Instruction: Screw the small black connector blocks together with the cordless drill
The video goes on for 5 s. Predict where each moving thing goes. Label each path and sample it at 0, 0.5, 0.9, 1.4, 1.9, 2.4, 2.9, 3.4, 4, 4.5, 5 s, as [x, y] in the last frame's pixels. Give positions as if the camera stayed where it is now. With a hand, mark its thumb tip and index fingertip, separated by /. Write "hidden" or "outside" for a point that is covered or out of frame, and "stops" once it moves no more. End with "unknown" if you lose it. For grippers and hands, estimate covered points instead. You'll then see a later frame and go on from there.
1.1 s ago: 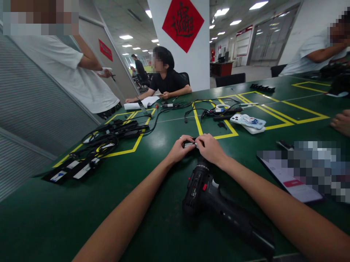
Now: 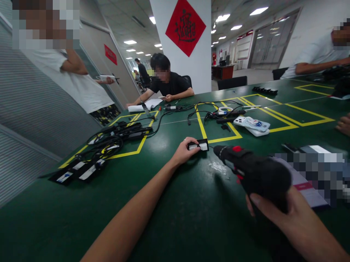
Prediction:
black cordless drill: [261, 188] [269, 186] [274, 187] [277, 188] [281, 189] [279, 187] [270, 189] [261, 181] [258, 182] [256, 183] [253, 185]
left hand: [200, 149]/[199, 144] [200, 149]/[199, 144] [195, 142]/[194, 138] unknown
right hand: [252, 194]/[247, 174] [259, 195]/[244, 185] [265, 196]/[246, 179] unknown

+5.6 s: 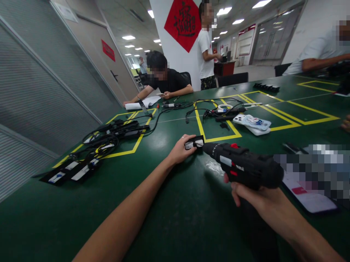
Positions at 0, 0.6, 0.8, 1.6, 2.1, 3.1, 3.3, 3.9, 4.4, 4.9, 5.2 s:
black cordless drill: [247, 176] [236, 173] [241, 171] [243, 174] [242, 174] [242, 174] [242, 174] [241, 174] stops
right hand: [233, 182]/[237, 202] [221, 181]/[217, 178] [226, 180]/[223, 180] [228, 180]/[226, 187] [226, 181]/[227, 192] [226, 180]/[225, 187] [226, 178]/[226, 187] [224, 181]/[232, 199] [224, 181]/[232, 200] [224, 180]/[228, 194] [222, 183]/[230, 197]

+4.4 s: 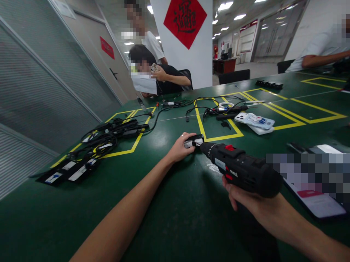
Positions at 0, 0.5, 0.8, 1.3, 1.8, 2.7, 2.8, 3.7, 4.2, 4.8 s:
right hand: [226, 185]/[235, 205] [226, 183]/[230, 198] [224, 187]/[232, 201] [225, 184]/[234, 202] [225, 184]/[228, 196] [227, 185]/[233, 200] [226, 184]/[237, 204] [228, 183]/[237, 205] [230, 182]/[233, 197] [228, 183]/[237, 203]

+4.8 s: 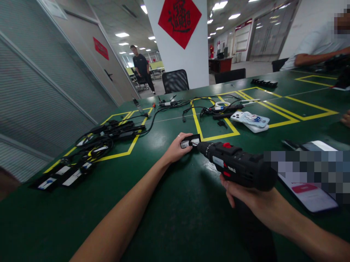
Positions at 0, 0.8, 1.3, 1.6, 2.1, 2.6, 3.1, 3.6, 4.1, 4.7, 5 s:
right hand: [223, 182]/[232, 201] [225, 182]/[223, 187] [225, 180]/[224, 186] [224, 181]/[225, 191] [223, 180]/[229, 198] [224, 180]/[234, 203] [225, 180]/[227, 192] [224, 179]/[231, 198] [227, 180]/[222, 182] [231, 184]/[228, 188] [230, 184]/[227, 189]

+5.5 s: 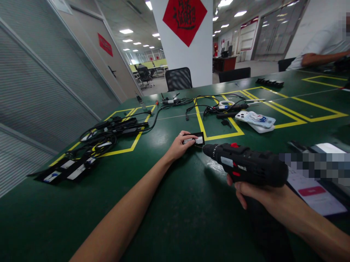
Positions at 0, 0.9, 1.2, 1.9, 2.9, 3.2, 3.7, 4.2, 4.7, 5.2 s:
right hand: [236, 181]/[232, 186] [231, 182]/[236, 198] [232, 181]/[232, 194] [232, 182]/[231, 191] [232, 181]/[234, 194] [233, 182]/[236, 197] [232, 182]/[230, 189] [232, 182]/[233, 193] [232, 182]/[233, 192] [231, 181]/[235, 197]

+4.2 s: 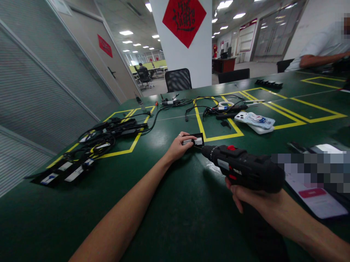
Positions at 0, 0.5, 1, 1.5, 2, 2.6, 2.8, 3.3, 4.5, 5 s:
black cordless drill: [247, 178] [247, 178] [247, 178] [247, 177] [246, 177] [246, 176] [247, 176] [224, 198] [209, 199] [209, 199]
right hand: [232, 185]/[233, 196] [233, 184]/[233, 195] [231, 184]/[235, 199] [233, 184]/[238, 203] [232, 183]/[233, 195] [233, 185]/[232, 194] [233, 184]/[227, 186] [228, 215]/[223, 163] [191, 133]/[192, 130] [197, 135]/[198, 132]

